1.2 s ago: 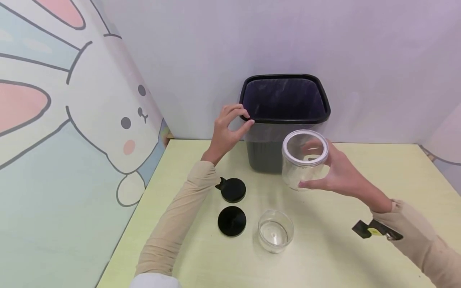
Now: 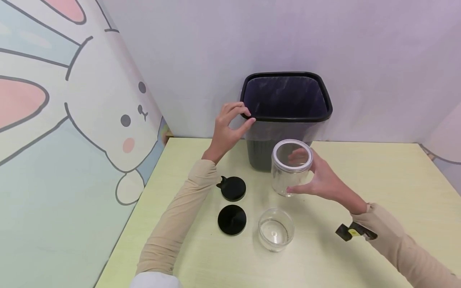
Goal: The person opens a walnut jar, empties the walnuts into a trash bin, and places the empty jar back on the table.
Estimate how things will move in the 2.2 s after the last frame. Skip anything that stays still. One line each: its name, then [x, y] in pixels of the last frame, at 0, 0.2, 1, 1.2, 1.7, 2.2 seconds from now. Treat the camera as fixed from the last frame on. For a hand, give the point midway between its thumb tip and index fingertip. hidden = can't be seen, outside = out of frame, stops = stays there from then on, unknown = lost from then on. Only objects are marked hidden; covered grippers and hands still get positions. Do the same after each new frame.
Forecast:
tall clear jar with silver rim: [291, 168] [289, 170] [279, 177] [277, 180] stops
right hand: [292, 174] [289, 175] [281, 182] [280, 184] [278, 188] [278, 188]

